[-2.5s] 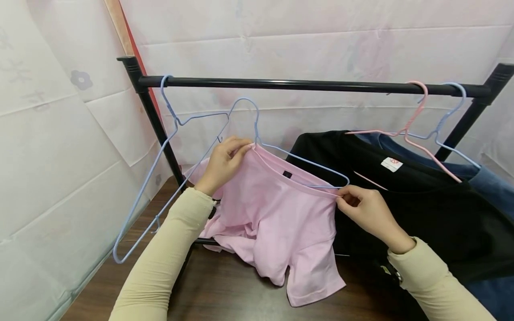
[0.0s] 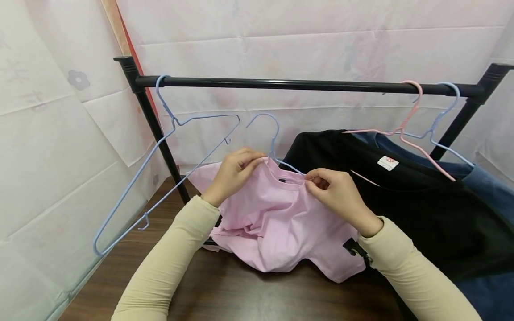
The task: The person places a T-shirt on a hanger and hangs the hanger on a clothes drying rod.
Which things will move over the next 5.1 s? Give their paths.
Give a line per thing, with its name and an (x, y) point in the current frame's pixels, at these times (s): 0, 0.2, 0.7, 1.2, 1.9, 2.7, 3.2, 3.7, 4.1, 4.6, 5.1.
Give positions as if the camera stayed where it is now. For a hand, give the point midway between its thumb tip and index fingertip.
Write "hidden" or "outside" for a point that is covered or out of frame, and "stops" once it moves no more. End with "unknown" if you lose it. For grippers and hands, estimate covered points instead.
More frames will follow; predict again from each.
pink T-shirt: (281, 218) (281, 218) (281, 218) (281, 217) (280, 213) (282, 212) (281, 212) (280, 212) (281, 211) (282, 212) (288, 211)
blue wire hanger: (273, 158) (271, 158) (268, 157) (267, 156) (266, 152) (275, 153) (284, 151) (284, 151) (280, 147) (282, 148) (285, 146)
left hand: (258, 159) (256, 158) (253, 157) (252, 156) (252, 153) (253, 155) (244, 156) (236, 157) (233, 154) (236, 157) (241, 156)
right hand: (301, 182) (307, 179) (319, 178) (320, 188) (317, 176) (318, 179) (325, 179) (325, 180) (329, 184) (333, 181) (343, 179)

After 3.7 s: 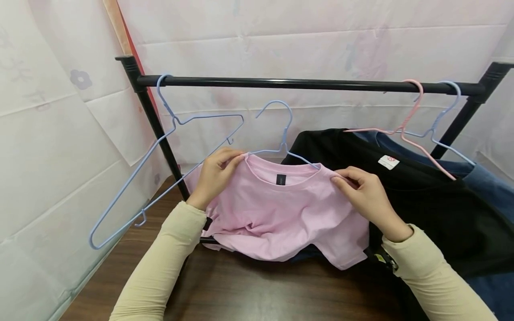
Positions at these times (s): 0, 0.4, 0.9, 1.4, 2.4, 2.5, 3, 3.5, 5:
pink T-shirt: (281, 211) (282, 210) (283, 211) (289, 210) (318, 202) (322, 201) (338, 199) (348, 198) (358, 206)
blue wire hanger: (285, 150) (280, 146) (283, 147) (286, 146) (322, 134) (327, 133) (345, 130) (360, 127) (370, 135)
left hand: (237, 156) (234, 153) (237, 156) (242, 155) (264, 144) (266, 144) (282, 140) (289, 135) (302, 147)
right hand: (325, 179) (330, 183) (334, 180) (343, 178) (386, 172) (392, 171) (415, 171) (432, 170) (439, 180)

